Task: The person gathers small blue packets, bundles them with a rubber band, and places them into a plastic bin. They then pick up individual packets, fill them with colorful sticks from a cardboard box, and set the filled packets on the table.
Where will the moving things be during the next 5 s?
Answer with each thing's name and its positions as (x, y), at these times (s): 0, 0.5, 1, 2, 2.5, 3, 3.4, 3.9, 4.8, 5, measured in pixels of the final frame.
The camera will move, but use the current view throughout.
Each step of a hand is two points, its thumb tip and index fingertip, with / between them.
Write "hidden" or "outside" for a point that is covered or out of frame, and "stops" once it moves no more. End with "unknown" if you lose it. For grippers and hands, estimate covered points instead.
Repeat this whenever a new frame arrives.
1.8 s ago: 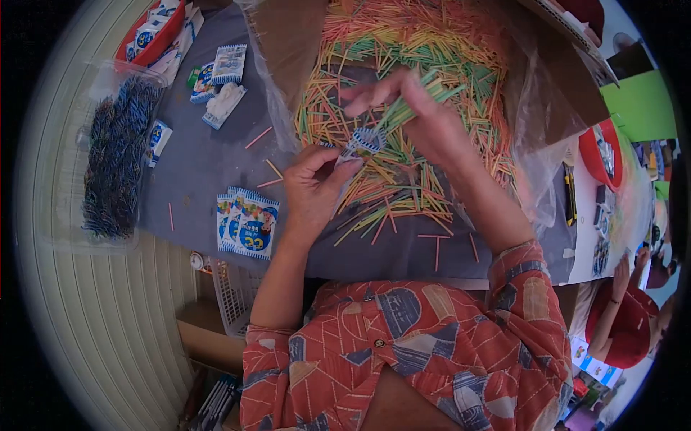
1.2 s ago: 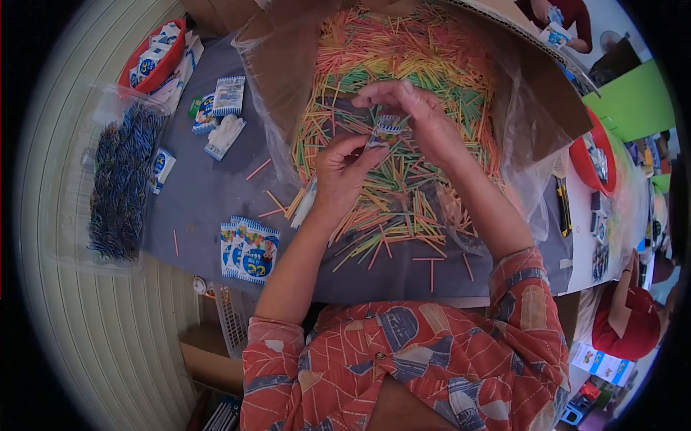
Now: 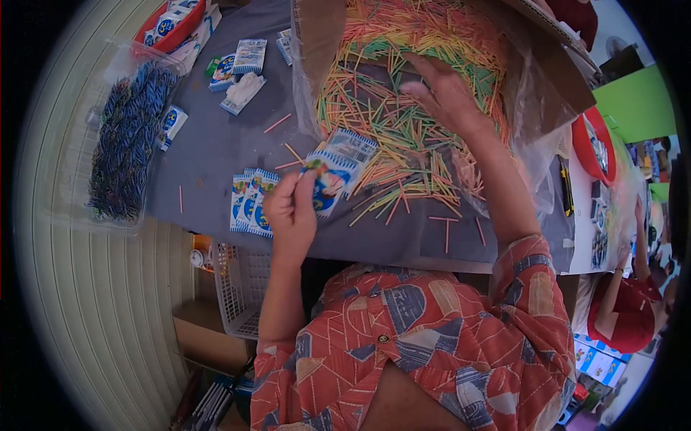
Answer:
blue and white packet: (327, 181) (272, 196) stops
blue and white packet: (352, 149) (352, 149) (346, 145) (346, 149) (349, 149) (369, 134) (400, 115) (406, 108) (392, 111) (362, 170)
bunch of orange and yellow sticks: hidden hidden hidden (387, 67) (419, 79) (419, 95) (451, 78) (449, 74) hidden hidden
left hand: (309, 178)/(313, 176) (361, 172)/(349, 161) (356, 173)/(348, 163) (347, 171)/(347, 167) (343, 171)/(341, 162) (360, 152)/(353, 146) (394, 136)/(384, 128) (404, 123)/(395, 114) (392, 120)/(395, 110) (358, 176)/(361, 161)
right hand: (406, 87)/(408, 68) (395, 131)/(387, 108) (348, 85)/(328, 82) (373, 71)/(372, 61) (398, 69)/(379, 81) (422, 66)/(373, 93) (445, 60)/(401, 79) (435, 57)/(400, 76) (472, 31)/(441, 29) (372, 172)/(364, 156)

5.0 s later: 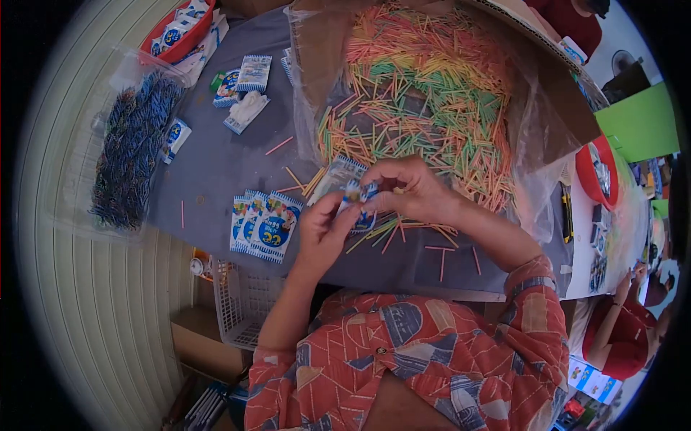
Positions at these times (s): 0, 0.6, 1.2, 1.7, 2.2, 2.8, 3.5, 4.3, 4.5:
blue and white packet: (360, 203) (284, 227) stops
blue and white packet: (337, 178) (337, 178) (347, 176) (350, 184) (391, 160) (387, 206) hidden hidden hidden
bunch of multicolored sticks: hidden hidden (386, 95) (406, 119) (429, 130) hidden hidden hidden hidden
bunch of pink and yellow sticks: hidden hidden hidden hidden hidden hidden hidden (375, 103) (408, 84)
left hand: (355, 208)/(359, 194) (352, 205)/(343, 190) (348, 198)/(345, 192) (344, 201)/(342, 196) (383, 176)/(378, 164) (393, 229)/(391, 206) (354, 207)/(347, 186) (346, 197)/(344, 187) (348, 204)/(347, 188)
right hand: (369, 206)/(362, 189) (333, 139)/(319, 134) (373, 101)/(379, 100) (386, 126)/(385, 118) (407, 129)/(374, 112) (393, 172)/(358, 169) (388, 136)/(384, 95) (396, 119)/(394, 114) (406, 97)/(396, 99)

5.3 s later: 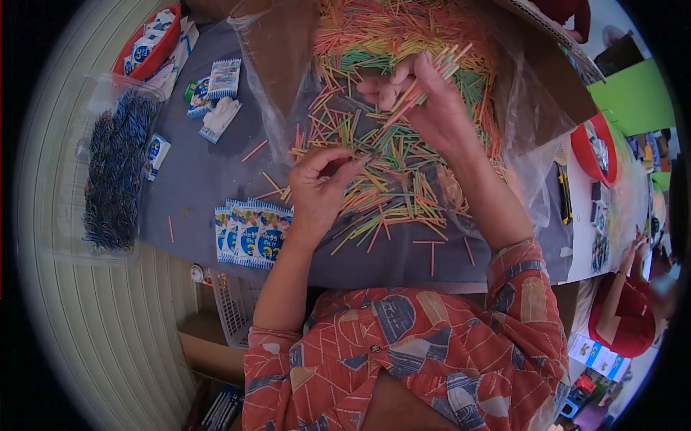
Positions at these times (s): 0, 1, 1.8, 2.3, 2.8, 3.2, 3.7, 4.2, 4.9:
blue and white packet: (362, 157) (333, 176) (330, 180) (331, 182) (359, 151) (376, 130) (388, 132) (292, 232) (272, 234)
bunch of pink and yellow sticks: (424, 85) (427, 99) (419, 111) (415, 117) (400, 113) (413, 97) hidden hidden hidden
left hand: (358, 164)/(351, 155) (321, 202)/(323, 189) (326, 211)/(322, 193) (324, 200)/(318, 193) (358, 166)/(354, 157) (375, 147)/(370, 138) (385, 156)/(384, 144) (297, 248)/(289, 225) (336, 205)/(329, 193)
right hand: (426, 54)/(396, 81) (412, 81)/(386, 103) (407, 95)/(377, 115) (400, 99)/(366, 119) (368, 110)/(342, 128) (388, 102)/(352, 103) (395, 80)/(354, 112) (382, 77)/(355, 90) (332, 73)/(338, 60)

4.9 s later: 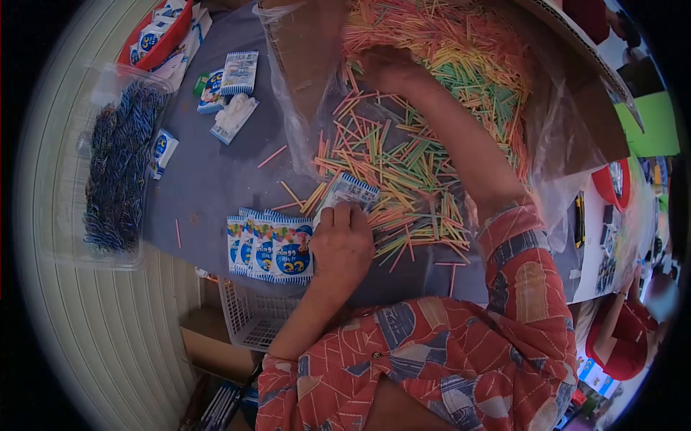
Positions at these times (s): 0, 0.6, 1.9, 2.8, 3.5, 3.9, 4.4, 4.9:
blue and white packet: (350, 197) (351, 192) (387, 177) (399, 191) (344, 248) (267, 240) (270, 247) (270, 247)
left hand: (362, 223)/(355, 210) (357, 220)/(354, 213) (389, 203)/(384, 190) (408, 211)/(407, 196) (333, 262)/(326, 250) (267, 248)/(249, 237) (362, 232)/(350, 213) (354, 226)/(350, 215)
right hand: (360, 75)/(366, 61) (368, 57)/(377, 50) (415, 159)/(374, 168) (403, 175)/(368, 160) (405, 185)/(380, 164) (401, 120)/(392, 100) (352, 33)/(341, 19) (399, 35)/(395, 41)

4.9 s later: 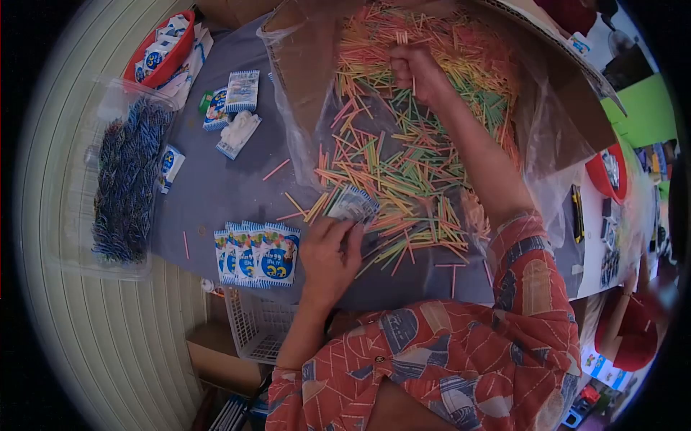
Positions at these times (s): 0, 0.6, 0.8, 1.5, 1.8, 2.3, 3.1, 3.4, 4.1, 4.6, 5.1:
blue and white packet: (352, 208) (353, 212) (354, 212) (353, 213) (353, 219) (355, 214) (400, 180) (309, 247) (277, 250) stops
blue and white packet: hidden hidden hidden hidden hidden hidden hidden (355, 215) (355, 215) (352, 206) (347, 204)
bunch of pink and orange sticks: (406, 54) (413, 135) (418, 132) (439, 121) (434, 142) (429, 175) hidden hidden hidden hidden hidden
bunch of pink sticks: hidden hidden hidden hidden hidden hidden hidden hidden hidden (393, 28) (434, 175)
left hand: (355, 231)/(351, 221) (356, 240)/(354, 230) (353, 242)/(350, 228) (348, 242)/(346, 231) (339, 239)/(338, 232) (343, 234)/(339, 231) (390, 203)/(385, 196) (297, 256)/(295, 248) (361, 234)/(355, 222) (355, 235)/(354, 226) (340, 234)/(342, 226)
right hand: (390, 50)/(385, 56) (415, 133)/(403, 127) (427, 164)/(412, 158) (422, 125)/(421, 126) (415, 120)/(403, 130) (439, 139)/(398, 158) (413, 142)/(371, 137) (388, 168)/(380, 162) (341, 46)/(341, 42) (374, 25)/(367, 28) (441, 135)/(401, 156)

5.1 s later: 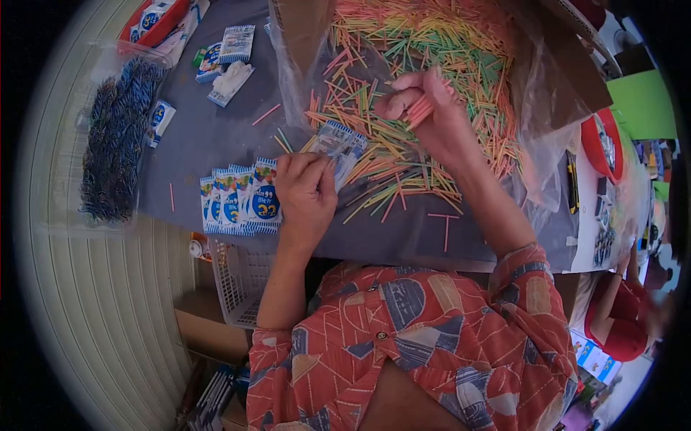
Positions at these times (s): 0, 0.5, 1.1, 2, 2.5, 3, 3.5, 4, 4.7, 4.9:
blue and white packet: (337, 148) (339, 149) (347, 148) (354, 135) (279, 184) (279, 195) stops
bunch of pink sticks: (426, 106) (417, 120) (401, 123) hidden hidden hidden hidden hidden hidden hidden
bunch of orange sticks: hidden hidden hidden hidden hidden hidden hidden hidden (423, 87) (425, 115)
left hand: (329, 172)/(331, 162) (329, 173)/(329, 165) (336, 168)/(337, 157) (361, 162)/(352, 143) (279, 206)/(269, 184) (222, 83)/(217, 72) (325, 146)/(319, 121) (351, 167)/(350, 154) (344, 166)/(344, 158) (344, 169)/(344, 160)
right hand: (434, 67)/(393, 85) (417, 85)/(378, 100) (404, 88)/(366, 104) (360, 96)/(321, 97) (367, 138)/(351, 147) (374, 121)/(368, 115) outside/(330, 0) outside (421, 48)/(394, 71) (421, 81)/(393, 103)

